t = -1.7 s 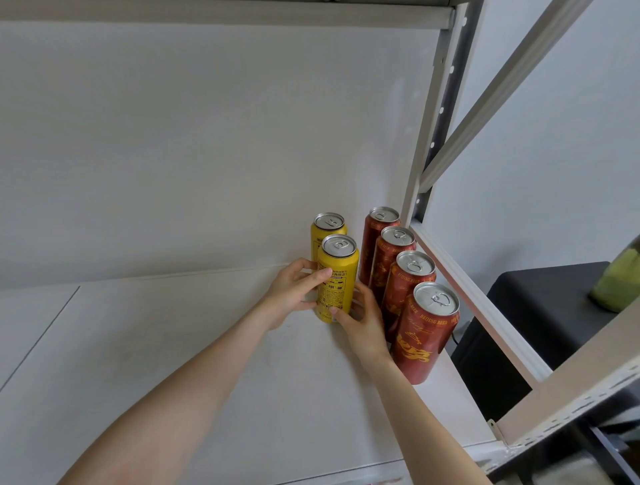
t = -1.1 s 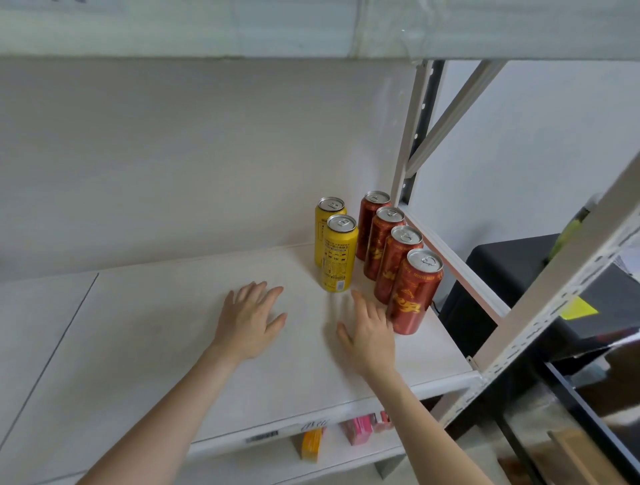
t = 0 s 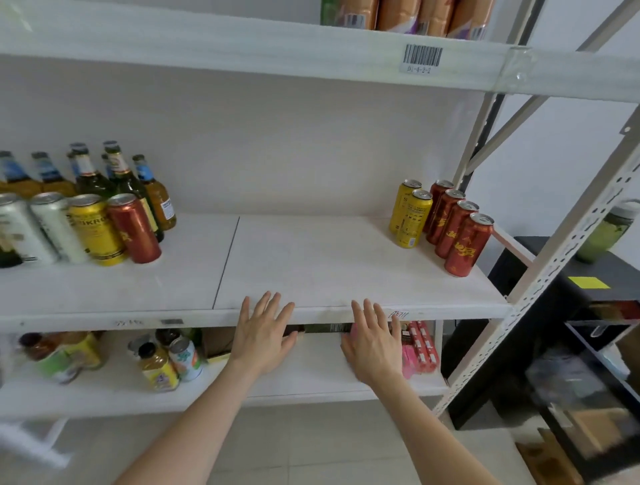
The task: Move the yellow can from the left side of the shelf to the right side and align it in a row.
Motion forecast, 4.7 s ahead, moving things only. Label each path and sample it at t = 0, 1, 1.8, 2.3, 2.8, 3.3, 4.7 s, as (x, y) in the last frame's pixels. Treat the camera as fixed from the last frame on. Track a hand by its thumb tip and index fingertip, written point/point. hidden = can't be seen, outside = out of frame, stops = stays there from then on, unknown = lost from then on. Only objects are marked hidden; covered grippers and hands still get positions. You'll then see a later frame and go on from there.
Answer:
yellow can: (97, 230) (97, 230) (97, 230) (103, 231) (93, 243) (91, 253) (239, 290)
red can: (134, 229) (134, 229) (134, 229) (138, 230) (133, 234) (135, 242) (329, 293)
left hand: (297, 327)/(290, 299) (58, 337)/(59, 305) (95, 244)/(76, 223) (112, 226)/(89, 210) (104, 230)/(87, 218) (97, 235)/(86, 226) (251, 270)/(237, 261)
right hand: (344, 331)/(357, 298) (104, 329)/(138, 292) (133, 257)/(159, 233) (132, 254)/(149, 236) (124, 253)/(144, 236) (125, 259)/(150, 242) (315, 312)/(331, 290)

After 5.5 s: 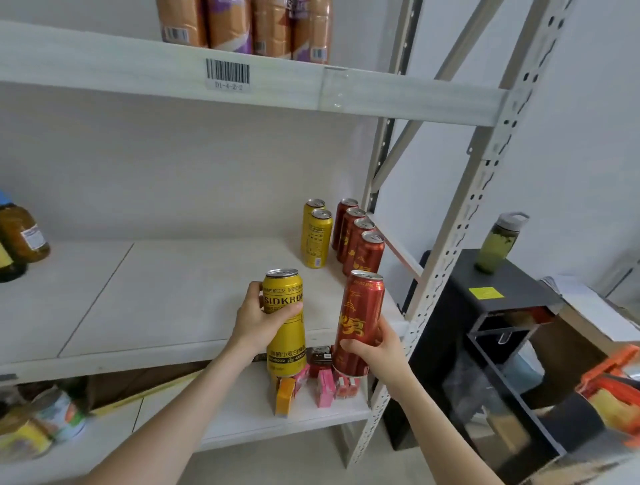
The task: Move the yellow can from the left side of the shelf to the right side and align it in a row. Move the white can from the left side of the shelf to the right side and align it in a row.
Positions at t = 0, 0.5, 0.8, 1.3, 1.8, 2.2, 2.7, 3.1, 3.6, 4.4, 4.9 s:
yellow can: (284, 322) (335, 298) (327, 271) (328, 257) (325, 258) (324, 255) stops
red can: (358, 323) (396, 304) (385, 284) (376, 282) stops
left hand: (299, 303)/(278, 290) (348, 286)/(323, 270) (341, 266)/(317, 251) (339, 258)/(318, 242) (333, 275)/(312, 252) (330, 278)/(313, 258) (330, 274)/(313, 255) (318, 275)/(306, 258) (304, 303)/(298, 280) (260, 401)/(259, 358) (119, 444)/(120, 390)
right hand: (340, 343)/(354, 314) (380, 324)/(393, 299) (370, 301)/(383, 282) (362, 302)/(377, 282) (365, 304)/(381, 280) (367, 305)/(380, 281) (367, 304)/(380, 280) (367, 300)/(383, 279) (378, 314)/(395, 290) (345, 383)/(359, 341) (236, 397)/(254, 351)

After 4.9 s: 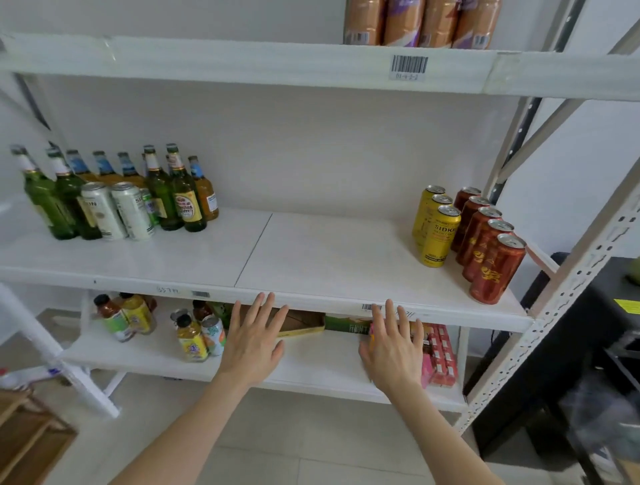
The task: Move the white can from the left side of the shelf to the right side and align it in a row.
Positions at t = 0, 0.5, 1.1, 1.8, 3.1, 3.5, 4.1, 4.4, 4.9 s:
white can: (103, 211) (103, 211) (103, 211) (103, 211) (100, 218) (76, 228) (36, 243) (43, 246) (98, 266)
white can: (132, 210) (132, 210) (132, 210) (132, 210) (127, 214) (120, 224) (100, 245) (108, 251) (163, 281)
left hand: (277, 350)/(279, 313) (173, 332)/(177, 298) (106, 277)/(111, 250) (85, 233)/(77, 211) (110, 238)/(108, 219) (81, 246)/(90, 233) (34, 259)/(59, 251) (43, 263)/(66, 254) (99, 286)/(117, 273)
right hand: (360, 340)/(376, 308) (250, 315)/(269, 285) (172, 271)/(190, 245) (128, 231)/(152, 214) (120, 207)/(135, 201) (121, 210)/(131, 209) (101, 228)/(113, 229) (109, 233)/(123, 234) (163, 259)/(175, 260)

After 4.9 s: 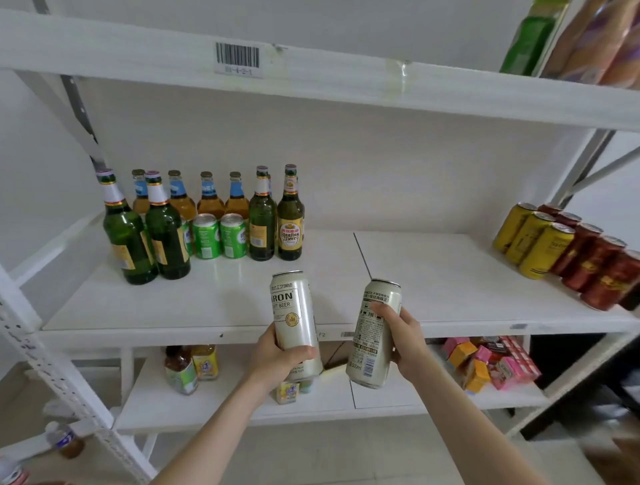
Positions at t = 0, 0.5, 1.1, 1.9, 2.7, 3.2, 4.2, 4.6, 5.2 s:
white can: (296, 325) (385, 326) (469, 297) (500, 269) (474, 243) (470, 248) (479, 245) (495, 249) (506, 246)
white can: (374, 333) (448, 331) (517, 299) (533, 264) (494, 229) (490, 229) stops
left hand: (317, 352)/(302, 328) (408, 352)/(387, 329) (491, 319)/(469, 302) (523, 288)/(496, 273) (492, 261)/(471, 244) (488, 267)/(470, 250) (492, 244)/(475, 242) (510, 246)/(489, 245) (518, 243)/(500, 243)
right hand: (370, 308)/(371, 307) (446, 307)/(444, 306) (516, 278)/(513, 279) (533, 248)/(528, 245) (492, 220)/(496, 215) (487, 223)/(492, 215) (483, 266)/(482, 251) (496, 268)/(498, 253) (506, 263)/(509, 251)

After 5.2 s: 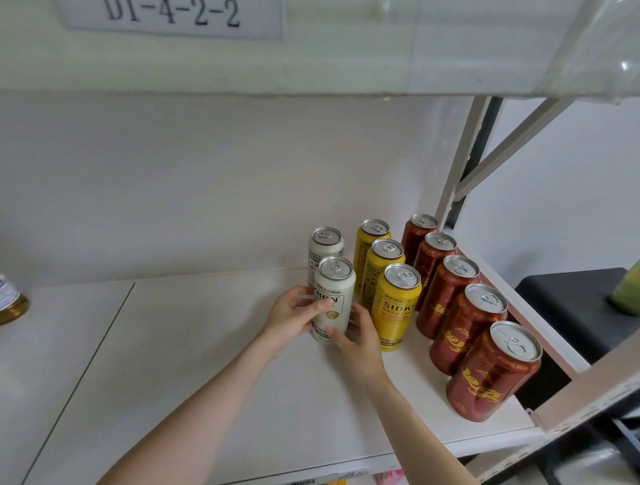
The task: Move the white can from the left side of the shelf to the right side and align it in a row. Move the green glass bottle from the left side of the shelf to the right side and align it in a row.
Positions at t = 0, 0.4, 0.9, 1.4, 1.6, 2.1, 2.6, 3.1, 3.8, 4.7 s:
left hand: (330, 302)/(322, 295) (331, 291)/(321, 290) (331, 291)/(322, 293) (282, 319)/(277, 305) (270, 357)/(264, 333) (250, 420)/(248, 375) outside outside outside outside
right hand: (329, 329)/(342, 305) (329, 320)/(343, 295) (329, 319)/(344, 294) (339, 341)/(356, 322) (341, 364)/(356, 333) (333, 417)/(348, 369) outside outside outside outside

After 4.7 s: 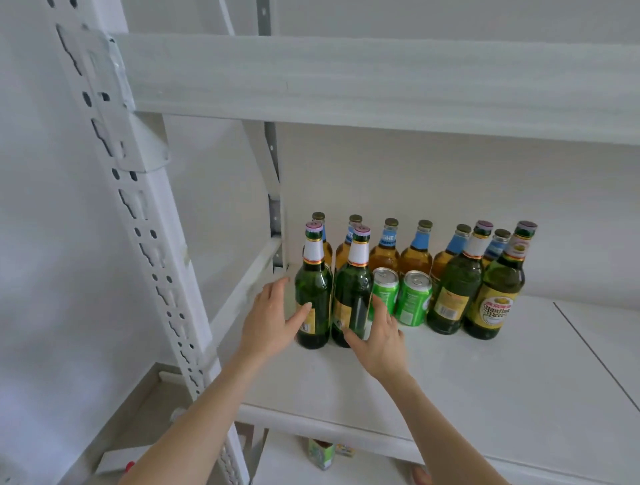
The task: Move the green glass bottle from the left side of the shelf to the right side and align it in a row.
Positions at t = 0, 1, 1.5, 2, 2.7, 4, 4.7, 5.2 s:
green glass bottle: (313, 295) (309, 313) (313, 362) (409, 426) outside outside outside outside
green glass bottle: (352, 295) (367, 312) (404, 362) (513, 433) outside outside outside outside
left hand: (311, 302)/(289, 277) (324, 306)/(314, 296) (331, 348)/(322, 343) (440, 418)/(421, 403) outside outside outside outside
right hand: (344, 326)/(372, 296) (352, 318)/(369, 299) (391, 358)/(403, 347) (501, 431)/(520, 420) outside outside outside outside

